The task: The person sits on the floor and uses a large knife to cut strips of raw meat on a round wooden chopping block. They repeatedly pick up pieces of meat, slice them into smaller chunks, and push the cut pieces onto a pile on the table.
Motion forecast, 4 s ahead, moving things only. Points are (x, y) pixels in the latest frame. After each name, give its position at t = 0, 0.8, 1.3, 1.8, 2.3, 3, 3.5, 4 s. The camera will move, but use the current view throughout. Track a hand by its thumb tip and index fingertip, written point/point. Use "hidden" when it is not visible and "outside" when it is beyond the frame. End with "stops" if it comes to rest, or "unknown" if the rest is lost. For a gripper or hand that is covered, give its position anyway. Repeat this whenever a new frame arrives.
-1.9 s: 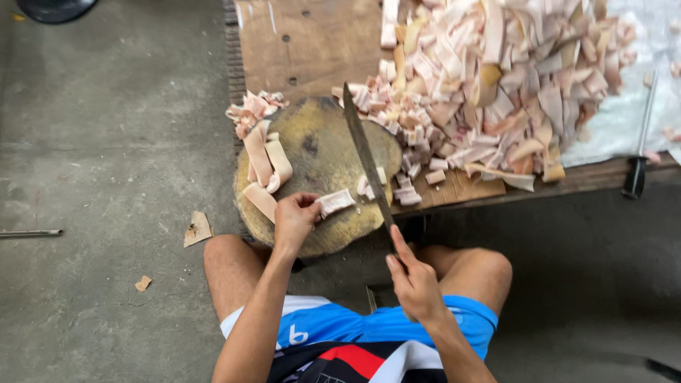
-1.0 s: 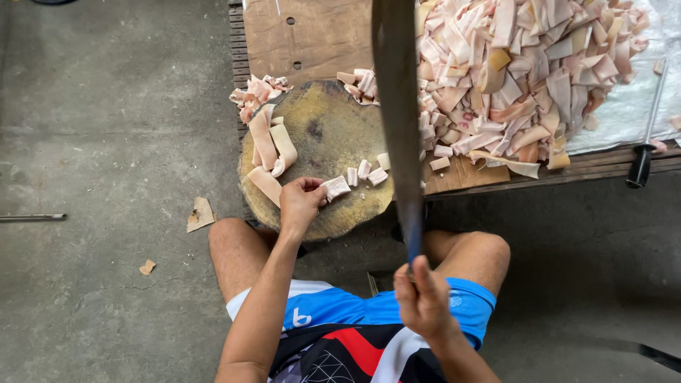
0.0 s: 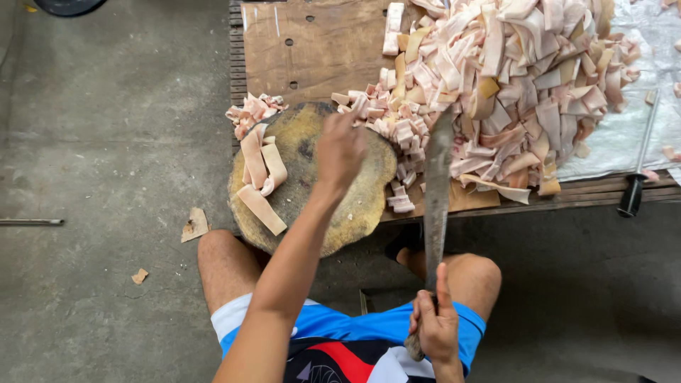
large machete knife: (435, 223) (394, 210) (364, 191) (368, 212) (353, 206) (360, 205) (345, 200) (345, 199)
curled cream pork skin strip: (275, 168) (340, 196) (335, 195) (335, 207) stops
left hand: (362, 130)/(358, 116) (326, 216)/(321, 200) (315, 204)/(314, 198) (312, 201)/(310, 197) (315, 201)/(315, 203) stops
right hand: (421, 295)/(441, 263) (395, 280)/(406, 248) (389, 268)/(391, 237) (386, 261)/(392, 229) (370, 264)/(371, 235) (381, 260)/(386, 228) (364, 267)/(365, 235) (366, 269)/(368, 242)

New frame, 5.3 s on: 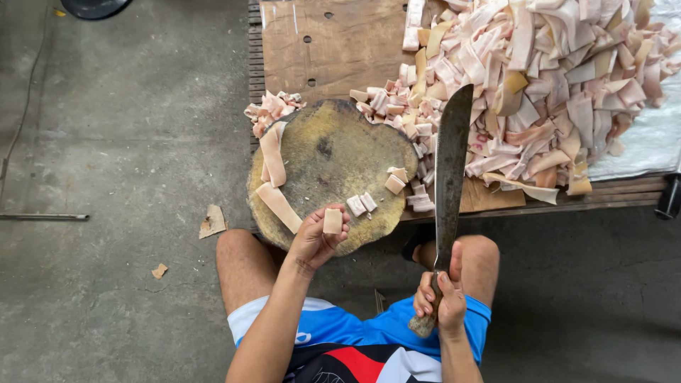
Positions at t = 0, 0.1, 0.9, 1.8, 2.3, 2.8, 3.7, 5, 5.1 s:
large machete knife: (448, 202) (453, 201) (408, 198) (385, 202) (379, 192) (380, 167) (358, 212) (370, 185) (379, 167)
long pink pork skin strip: (272, 154) (272, 154) (273, 140) (253, 125) (344, 201) (345, 206) (343, 215) (332, 205) (331, 209)
left hand: (331, 214)/(341, 207) (333, 217)/(343, 206) (264, 158)/(255, 153) (269, 129)/(275, 120) (323, 203)/(320, 197) (329, 210)/(326, 206) (331, 215)/(331, 213) (324, 204)/(323, 202) (323, 205)/(324, 203)
right hand: (444, 274)/(458, 243) (447, 271)/(462, 241) (410, 262)/(424, 230) (393, 255)/(404, 224) (388, 267)/(394, 236) (399, 284)/(411, 255) (372, 274)/(374, 243) (386, 273)/(391, 238) (395, 290)/(407, 255)

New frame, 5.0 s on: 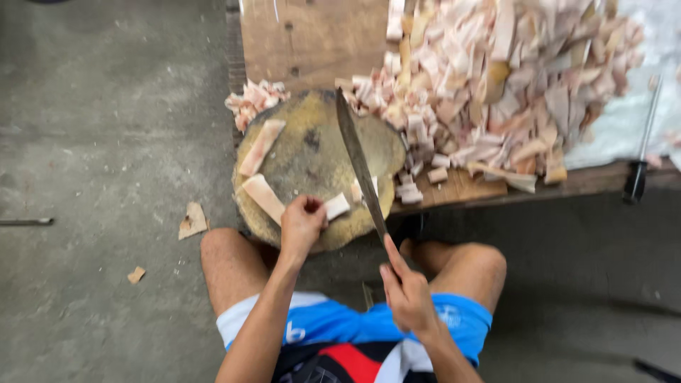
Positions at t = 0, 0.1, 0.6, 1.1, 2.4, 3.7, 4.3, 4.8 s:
large machete knife: (368, 189) (379, 172) (357, 214) (442, 199) (381, 162) (366, 170) (378, 162) (397, 181)
long pink pork skin strip: (335, 207) (335, 212) (325, 217) hidden hidden hidden hidden hidden
pinkish flat pork skin strip: (262, 147) (262, 147) (262, 147) (262, 147) (357, 203) (344, 207) (336, 208) (353, 197)
left hand: (322, 208)/(321, 207) (321, 210)/(322, 207) (341, 229)/(319, 208) (373, 148)/(369, 128) (319, 221)/(318, 213) (323, 214)/(324, 208) (322, 210)/(320, 206) (363, 214)/(344, 187)
right hand: (385, 276)/(390, 240) (395, 291)/(406, 256) (376, 291)/(380, 258) (427, 282)/(446, 250) (403, 293)/(422, 266) (387, 286)/(396, 260) (392, 292)/(406, 266) (408, 279)/(419, 246)

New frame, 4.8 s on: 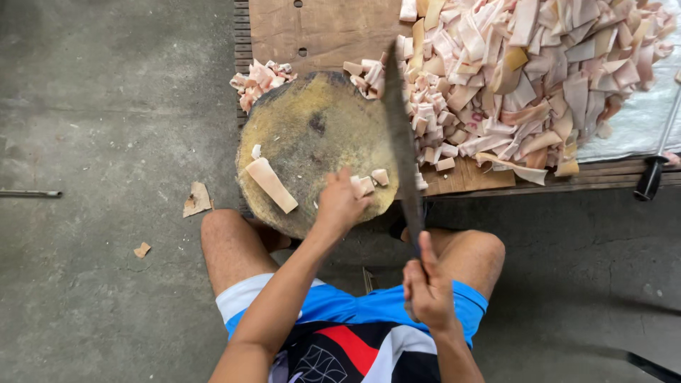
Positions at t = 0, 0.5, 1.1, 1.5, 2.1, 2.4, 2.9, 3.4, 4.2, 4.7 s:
large machete knife: (404, 170) (427, 200) (379, 185) (368, 190) (366, 184) (398, 145) (387, 154) (352, 189) (370, 200) (466, 186)
tan flat pork skin strip: (271, 185) (272, 185) (342, 186) (343, 193) (334, 186) (335, 192) (333, 189) (328, 185) (331, 199) hidden
left hand: (367, 202)/(349, 174) (327, 185)/(305, 158) (323, 190)/(325, 183) (315, 194)/(316, 188) (313, 196)/(314, 191) (316, 196)/(317, 190) (318, 192)/(318, 186) (319, 193)/(319, 186) (339, 198)/(321, 177) (401, 143)/(399, 126)
right hand: (411, 271)/(424, 237) (420, 276)/(436, 245) (393, 262)/(401, 230) (384, 254)/(390, 222) (385, 249)/(387, 220) (403, 274)/(421, 249) (399, 255)/(406, 219) (374, 261)/(377, 228) (380, 267)/(387, 234) (438, 254)/(441, 238)

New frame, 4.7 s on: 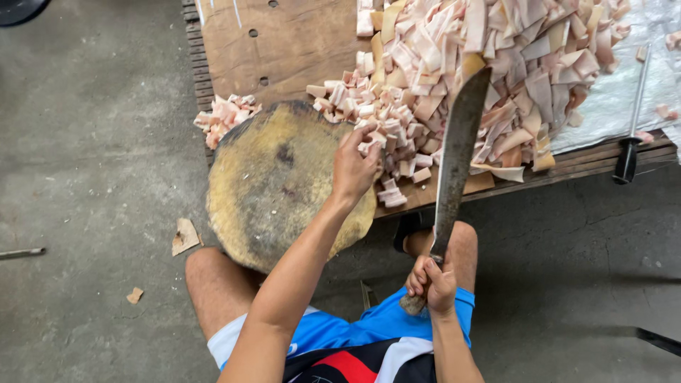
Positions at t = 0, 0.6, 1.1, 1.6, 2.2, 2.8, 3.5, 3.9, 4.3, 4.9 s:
large machete knife: (451, 186) (474, 169) (478, 170) (482, 168) (482, 175) (476, 167) (484, 156) (502, 166) (511, 170) (510, 164)
bunch of pork skin strips with a yellow strip: hidden (389, 40) (385, 52) (398, 36) (433, 47) (449, 75) (301, 150) (294, 194) (285, 180) (285, 180)
left hand: (378, 149)/(374, 131) (355, 59)/(351, 59) (383, 42)/(378, 49) (403, 66)/(398, 49) (417, 85)/(430, 47) (449, 77)/(442, 66) (303, 165)/(304, 141) (282, 193)/(259, 175) (463, 114)/(424, 50) (461, 54)/(454, 51)
right hand: (428, 260)/(430, 241) (456, 241)/(451, 208) (455, 238)/(451, 209) (456, 236)/(452, 206) (458, 238)/(456, 207) (452, 230)/(451, 202) (461, 230)/(458, 199) (471, 244)/(472, 209) (477, 236)/(479, 206) (479, 225)/(480, 197)

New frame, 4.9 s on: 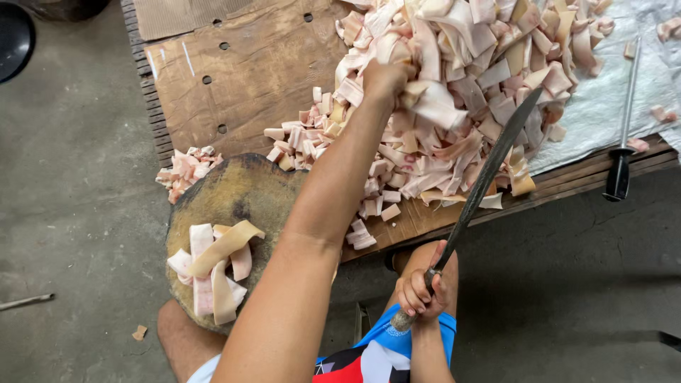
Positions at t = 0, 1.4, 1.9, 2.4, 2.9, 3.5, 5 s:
large machete knife: (473, 202) (343, 250) (354, 255) (337, 250) (348, 255) (304, 251) (315, 244)
handful of pink pork skin strips: (424, 94) (208, 184) (196, 205) (183, 226) stops
long pale pink pork skin strip: hidden hidden (209, 191) (278, 263) (284, 273) (276, 235) (290, 236)
left hand: (413, 67)/(406, 63) (218, 192)/(197, 192) (214, 205)/(229, 210) (256, 274)/(264, 270) (275, 271)/(263, 273) (255, 249)/(249, 241) (270, 247)/(270, 231)
right hand: (442, 276)/(442, 242) (362, 304)/(357, 273) (374, 307)/(372, 275) (363, 316)/(365, 278) (368, 332)/(374, 292) (341, 321)/(333, 297) (351, 330)/(349, 301)

